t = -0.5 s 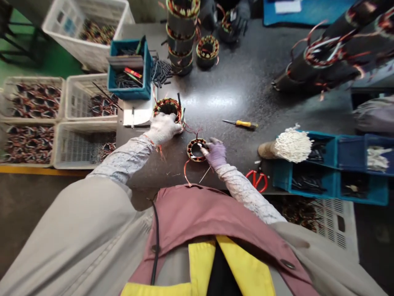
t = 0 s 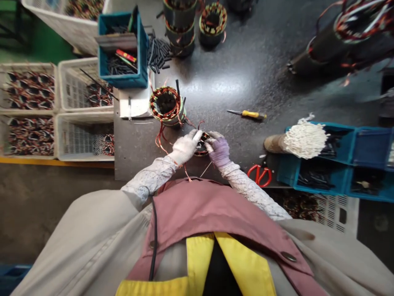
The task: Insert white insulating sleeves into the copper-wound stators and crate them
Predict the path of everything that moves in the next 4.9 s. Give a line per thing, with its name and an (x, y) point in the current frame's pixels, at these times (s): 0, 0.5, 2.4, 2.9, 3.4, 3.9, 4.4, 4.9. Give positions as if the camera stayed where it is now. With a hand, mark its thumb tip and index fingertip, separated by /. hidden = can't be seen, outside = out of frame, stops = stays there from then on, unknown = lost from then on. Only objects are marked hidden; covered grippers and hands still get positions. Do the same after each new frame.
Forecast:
copper-wound stator with green trim: (202, 143) (199, 142) (201, 142) (199, 141) (193, 149) (192, 152) stops
left hand: (197, 147)/(202, 134) (203, 150)/(200, 150) (198, 154)/(198, 148) unknown
right hand: (204, 144)/(202, 142) (200, 155)/(198, 146) (202, 153)/(201, 148) (200, 151)/(195, 148) (193, 161)/(190, 158) (211, 159)/(208, 152) (203, 159)/(205, 152) (179, 157)/(176, 153)

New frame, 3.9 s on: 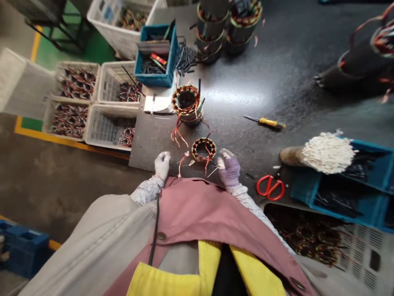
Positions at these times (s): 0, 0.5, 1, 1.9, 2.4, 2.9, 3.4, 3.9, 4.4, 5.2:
copper-wound stator with green trim: (203, 151) (203, 151) (203, 151) (202, 151) (208, 154) (208, 150) (208, 147) (191, 88) (183, 83) (183, 83)
thin white stick: (212, 172) (212, 172) (212, 172) (212, 172) (212, 172) (212, 172) (212, 172) (212, 172) (212, 172) (225, 162)
left hand: (169, 153)/(172, 154) (182, 155)/(185, 152) (182, 152)/(183, 147) (191, 160)/(202, 157) (204, 152)/(214, 148) (205, 152)/(212, 148) (180, 148)/(178, 149) unknown
right hand: (220, 159)/(218, 154) (212, 159)/(215, 154) (189, 154)/(187, 151) unknown

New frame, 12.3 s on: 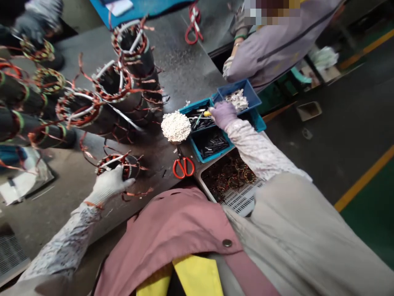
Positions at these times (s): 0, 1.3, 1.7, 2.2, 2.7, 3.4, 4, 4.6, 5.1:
yellow-handled screwdriver: (206, 114) (199, 122) stops
copper-wound stator with white sleeves: (118, 169) (127, 175) (125, 175) (126, 174) (129, 175) stops
left hand: (133, 178)/(124, 173) (140, 185)/(135, 164) (141, 183)/(139, 164) (139, 182)/(136, 167) (141, 185)/(142, 165) (142, 187)/(146, 166) stops
right hand: (214, 118)/(213, 114) (208, 138)/(208, 138) (215, 137)/(217, 135) (202, 155)/(206, 154) (204, 144)/(206, 143) (138, 170)/(148, 165) (144, 167)/(148, 163) (147, 161)/(155, 163) (144, 169)/(152, 162)

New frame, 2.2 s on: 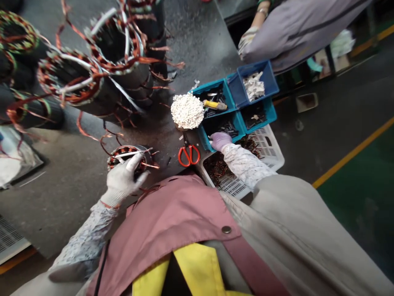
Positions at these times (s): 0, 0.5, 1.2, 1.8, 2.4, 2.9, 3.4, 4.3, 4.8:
left hand: (145, 170)/(139, 154) (147, 173)/(147, 152) (148, 175)/(151, 154) (148, 176)/(153, 154) (148, 176)/(154, 156) stops
right hand: (208, 143)/(211, 142) (212, 132)/(214, 131) (146, 159)/(155, 154) (152, 156)/(155, 151) (156, 150)/(163, 151) (153, 158)/(159, 150) (153, 155)/(159, 150) unknown

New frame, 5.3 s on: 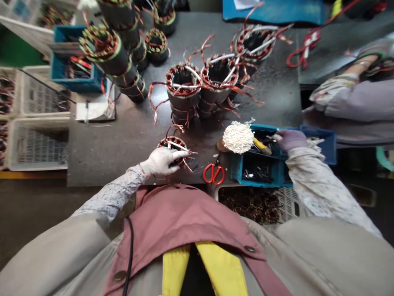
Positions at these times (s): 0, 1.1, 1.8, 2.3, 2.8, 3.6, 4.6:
black insulating sleeve: hidden (194, 152) (185, 151) (182, 154) (187, 150) hidden hidden
left hand: (176, 166)/(187, 154) (178, 165)/(188, 146) (174, 163)/(180, 148) (172, 162)/(176, 148) (173, 164)/(179, 146) (174, 163)/(181, 151) (168, 145)/(167, 146)
right hand: (271, 138)/(271, 142) (195, 153)/(198, 153) (195, 153)/(192, 150) (248, 132)/(255, 137) (247, 144)/(244, 150) (186, 158)/(184, 156) (177, 161)/(175, 149)

